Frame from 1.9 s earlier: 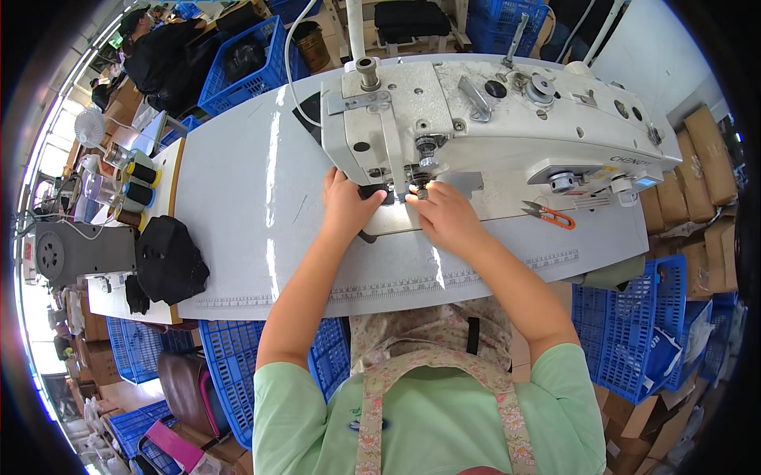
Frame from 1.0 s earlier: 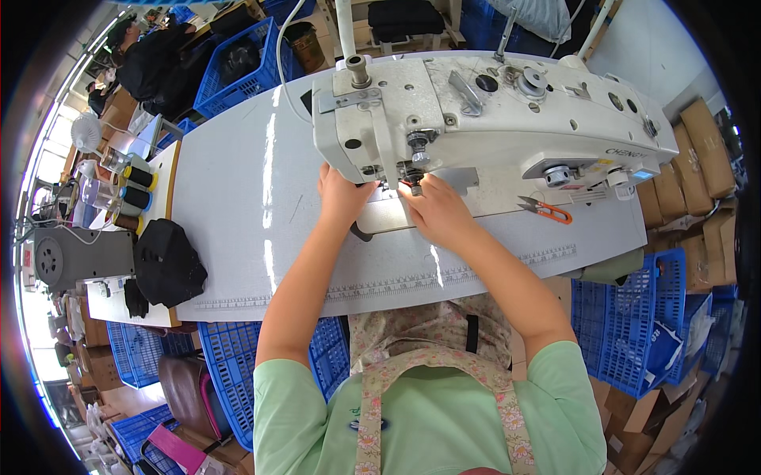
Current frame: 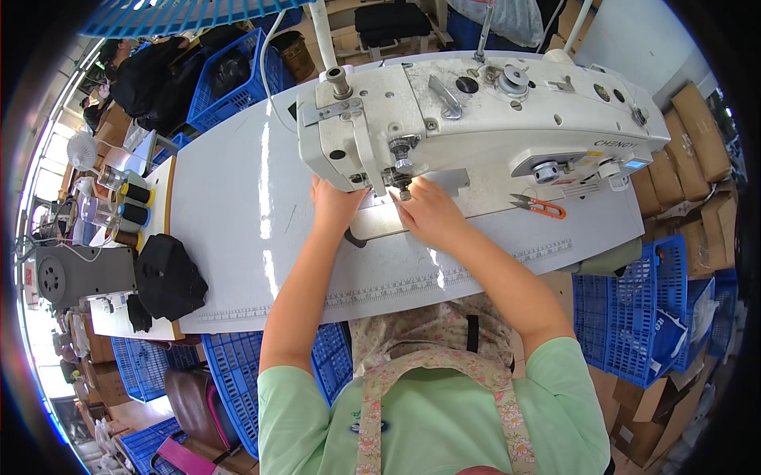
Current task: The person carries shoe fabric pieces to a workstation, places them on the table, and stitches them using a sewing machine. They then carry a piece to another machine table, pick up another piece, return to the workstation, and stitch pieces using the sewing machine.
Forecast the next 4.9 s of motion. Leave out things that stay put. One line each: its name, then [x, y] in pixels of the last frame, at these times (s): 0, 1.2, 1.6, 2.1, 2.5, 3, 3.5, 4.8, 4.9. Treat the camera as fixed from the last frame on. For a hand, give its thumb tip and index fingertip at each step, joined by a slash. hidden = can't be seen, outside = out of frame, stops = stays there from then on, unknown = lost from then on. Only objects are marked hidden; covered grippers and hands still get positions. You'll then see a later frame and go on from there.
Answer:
black shoe upper piece: [294, 112] [285, 163] [227, 177] [231, 307] [253, 341] [232, 339] [223, 317] [235, 312] [232, 311]
left hand: [366, 185]/[358, 171] [248, 178]/[259, 184] [171, 182]/[184, 182] [148, 294]/[152, 276] [179, 325]/[183, 310] [157, 341]/[162, 319] [153, 321]/[162, 289] [164, 311]/[169, 307] [155, 314]/[162, 300]
right hand: [404, 210]/[401, 195] [409, 208]/[414, 203] [380, 247]/[359, 229] [339, 240]/[323, 223] [315, 246]/[293, 247] [313, 243]/[313, 239] [374, 362]/[368, 357] [336, 372]/[329, 368] [328, 330]/[316, 318]

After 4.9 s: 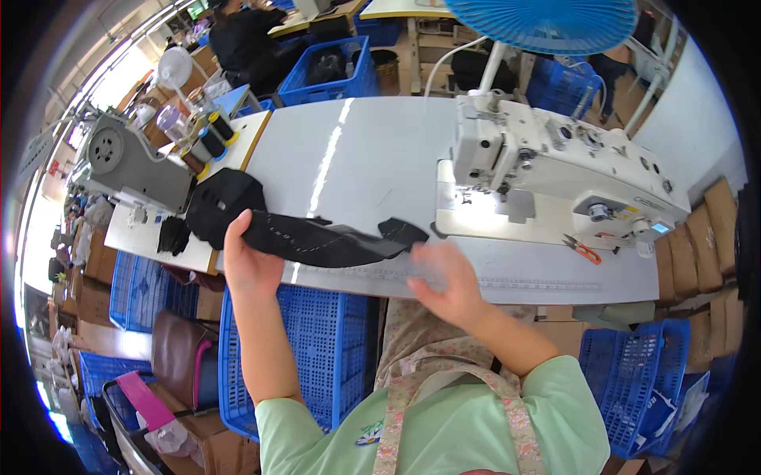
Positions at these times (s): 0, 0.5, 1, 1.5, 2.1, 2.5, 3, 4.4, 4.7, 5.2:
black shoe upper piece: [323, 245] [350, 194] [364, 187] [359, 123] [408, 119] [416, 203] [421, 207] [433, 203] [440, 208] [440, 206]
left hand: [239, 217]/[256, 206] [264, 260]/[216, 227] [317, 242]/[315, 224] [338, 155]/[331, 143] [396, 136]/[392, 126] [409, 184]/[413, 177] [399, 222]/[418, 209] [439, 239]/[450, 226] stops
right hand: [400, 295]/[393, 281] [404, 226]/[397, 222] [405, 209]/[405, 195] [501, 232]/[499, 212] [492, 197]/[490, 191] [507, 227]/[499, 212] [510, 234]/[497, 218] [485, 239]/[475, 224] stops

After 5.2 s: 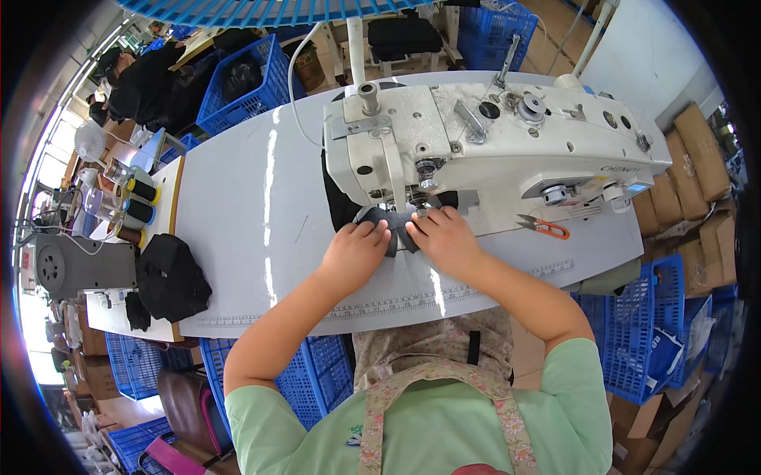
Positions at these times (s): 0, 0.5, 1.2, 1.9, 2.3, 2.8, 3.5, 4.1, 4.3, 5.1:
black shoe upper piece: [366, 216] [348, 204] [344, 206] [342, 206] [341, 203] [341, 199] [377, 71] [380, 68] stops
left hand: [374, 251]/[385, 233] [372, 244]/[383, 224] [372, 242]/[385, 223] [374, 239]/[386, 222] [374, 239]/[384, 227] [375, 230]/[380, 221] [376, 211]/[373, 211] [370, 208]/[368, 207] [371, 208]/[370, 206] [371, 205]/[373, 199]
right hand: [425, 241]/[413, 226] [424, 233]/[411, 217] [424, 232]/[410, 216] [423, 230]/[417, 222] [424, 231]/[414, 223] [425, 227]/[406, 217] [423, 218]/[401, 209] [425, 220]/[416, 212] stops

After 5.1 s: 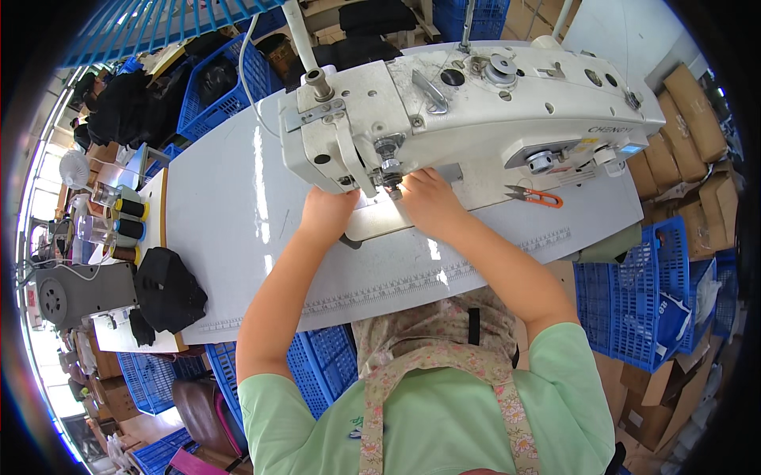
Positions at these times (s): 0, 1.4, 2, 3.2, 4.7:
left hand: [351, 192]/[353, 186] [151, 315]/[145, 295] [286, 303]/[279, 294] [297, 242]/[305, 224] [621, 427]/[618, 426]
right hand: [408, 200]/[395, 192] [411, 189]/[403, 180] [498, 247]/[496, 242] [533, 266]/[544, 242] [485, 440]/[480, 435]

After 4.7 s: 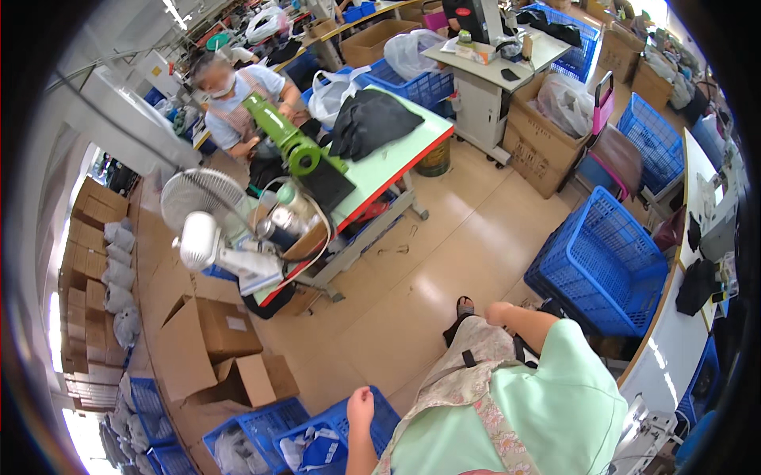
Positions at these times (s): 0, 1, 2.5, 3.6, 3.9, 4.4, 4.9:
stack of black shoe uppers: [371, 122] [371, 122] [409, 120] [447, 245] [428, 285] [422, 356] [463, 429]
left hand: [369, 392]/[367, 388] [386, 167]/[381, 166] [398, 139]/[392, 162] [464, 287]/[460, 295] [454, 313]/[453, 316] [461, 356]/[465, 355] [497, 407]/[494, 402]
right hand: [489, 321]/[490, 320] [457, 168]/[457, 170] [420, 116]/[415, 120] [428, 238]/[418, 248] [407, 276]/[402, 284] [398, 349]/[399, 358] [430, 425]/[431, 429]

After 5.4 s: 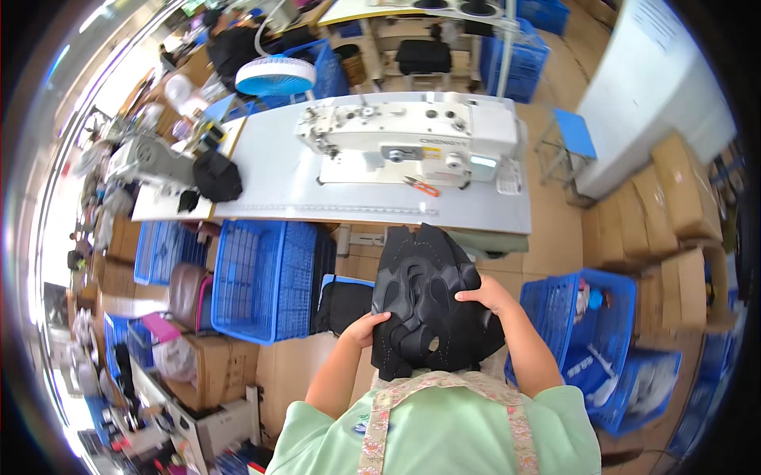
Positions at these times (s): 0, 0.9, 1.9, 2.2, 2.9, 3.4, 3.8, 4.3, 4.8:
stack of black shoe uppers: [428, 304] [327, 261] [251, 194] [259, 173] [268, 167] stops
left hand: [389, 313]/[396, 309] [332, 311]/[343, 301] [292, 218]/[296, 217] [295, 184]/[305, 179] [321, 304]/[324, 301] [299, 219]/[299, 220] [306, 213]/[308, 218] [297, 212]/[298, 215] [299, 242]/[303, 248]
right hand: [457, 298]/[455, 281] [343, 245]/[340, 240] [259, 188]/[248, 176] [273, 206]/[262, 196] [403, 235]/[386, 210] [401, 240]/[383, 215] [405, 239]/[389, 218] [391, 236]/[388, 217] [395, 257]/[392, 250]

